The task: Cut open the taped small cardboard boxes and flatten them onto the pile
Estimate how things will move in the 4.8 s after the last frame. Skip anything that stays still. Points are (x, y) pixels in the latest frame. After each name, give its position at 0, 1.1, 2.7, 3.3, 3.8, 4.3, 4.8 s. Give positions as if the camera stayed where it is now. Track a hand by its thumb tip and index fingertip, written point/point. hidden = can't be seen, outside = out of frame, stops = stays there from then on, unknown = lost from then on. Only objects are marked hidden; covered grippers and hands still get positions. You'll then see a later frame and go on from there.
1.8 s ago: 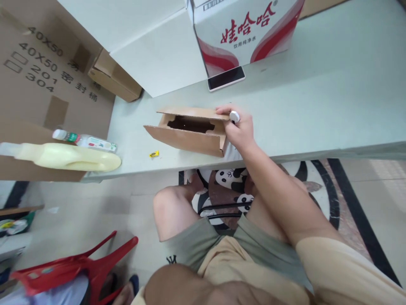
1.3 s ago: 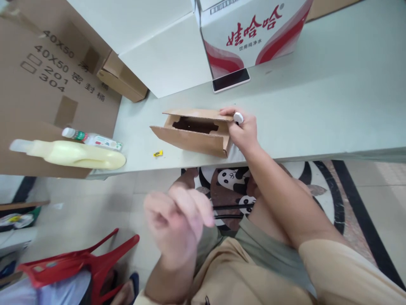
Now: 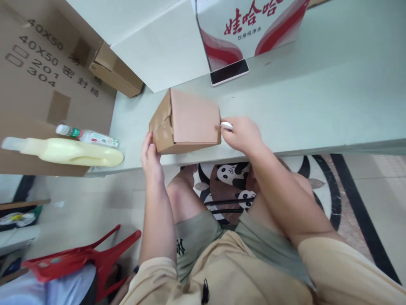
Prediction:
small brown cardboard box: (185, 121) (206, 112) (203, 112) (208, 109) (207, 118) (192, 129) (196, 134)
white utility knife: (225, 126) (235, 121) (261, 132) (273, 131) (309, 112) (236, 119) (238, 115)
left hand: (153, 143)/(152, 133) (216, 148)/(216, 136) (232, 148)/(228, 132) (233, 147)/(230, 129) (220, 154)/(217, 141) (201, 162)/(179, 147) (174, 161)/(166, 148)
right hand: (223, 127)/(227, 133) (222, 118)/(221, 125) (254, 121)/(248, 145) (263, 94)/(262, 140) (227, 111)/(229, 124) (232, 124)/(237, 129) (223, 118)/(234, 128)

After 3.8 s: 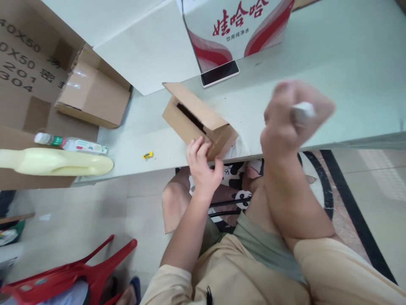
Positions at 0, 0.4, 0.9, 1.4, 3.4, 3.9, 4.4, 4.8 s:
small brown cardboard box: (199, 121) (184, 133) (188, 138) (188, 130) (207, 171) (204, 166) (179, 107) (192, 113)
white utility knife: (300, 114) (229, 121) (230, 118) (227, 124) (239, 115) (238, 113) (246, 109) (236, 117)
left hand: (214, 157)/(210, 145) (195, 167)/(171, 152) (166, 167)/(157, 153) (171, 157)/(159, 156) unknown
right hand: (218, 114)/(222, 127) (225, 126)/(230, 131) (215, 121)/(226, 131) (212, 138)/(207, 116) (216, 124)/(221, 124) (218, 121)/(220, 124) (233, 83)/(233, 101) (218, 104)/(224, 111)

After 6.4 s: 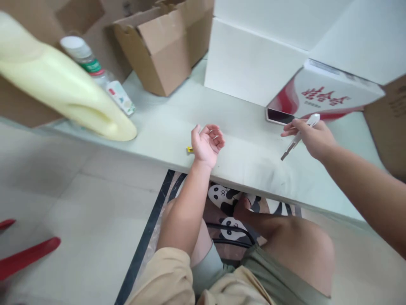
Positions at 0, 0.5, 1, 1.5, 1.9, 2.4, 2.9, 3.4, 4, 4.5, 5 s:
white utility knife: (301, 136) (158, 55) (179, 65) (323, 145) (333, 175) (314, 166) (315, 170) (320, 174) (316, 178) (318, 190) (311, 203)
small brown cardboard box: (155, 51) (161, 56) (179, 57) (270, 131) (250, 154) (230, 152) (232, 149) (250, 144) (257, 149) (251, 155) (278, 137)
left hand: (197, 123)/(215, 128) (170, 122)/(181, 123) (156, 122)/(170, 126) (191, 117)/(193, 119) (252, 125)/(247, 132) (255, 129)/(255, 123) (246, 137)/(243, 136) (256, 140)/(241, 147) (252, 145)/(249, 119) (243, 140)/(244, 131) unknown
right hand: (292, 122)/(286, 129) (163, 73)/(140, 42) (188, 73)/(186, 68) (303, 150)/(296, 136) (312, 167)/(301, 163) (300, 158)/(306, 146) (301, 156)/(287, 153) (307, 165)/(296, 156) (301, 166)/(293, 159) (305, 181)/(310, 164) (298, 197)/(321, 172)

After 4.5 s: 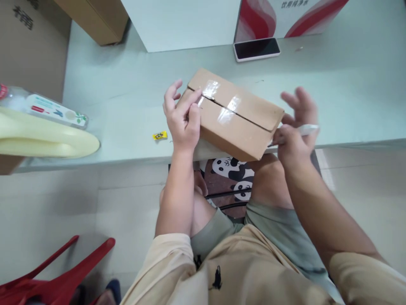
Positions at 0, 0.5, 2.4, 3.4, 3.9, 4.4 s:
white utility knife: (298, 132) (286, 153) (292, 157) (295, 127) (281, 122) (266, 118)
small brown cardboard box: (232, 116) (248, 81) (232, 104) (231, 105) (224, 104) (215, 104)
right hand: (282, 127)/(285, 102) (272, 150)/(294, 108) (298, 171)/(286, 148) (286, 138)/(286, 127) (259, 133)/(256, 130) (254, 144)/(265, 126)

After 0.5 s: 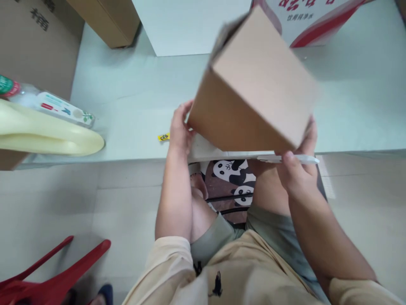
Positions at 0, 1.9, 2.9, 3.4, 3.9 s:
white utility knife: (292, 158) (300, 162) (299, 133) (285, 128) (271, 123)
small brown cardboard box: (255, 87) (238, 109) (237, 109) (230, 109) (221, 109)
right hand: (277, 155)/(300, 115) (306, 176)/(293, 153) (290, 143)/(290, 133) (264, 138)/(260, 135) (259, 148)/(270, 131)

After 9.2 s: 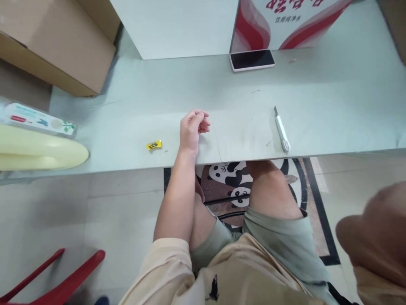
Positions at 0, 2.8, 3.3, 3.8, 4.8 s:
small brown cardboard box: (60, 44) (60, 44) (60, 44) (60, 44) (98, 49)
left hand: (205, 109)/(206, 117) (197, 111)/(201, 117) (177, 117)/(183, 122) (139, 119)/(146, 125) (107, 131)/(103, 132)

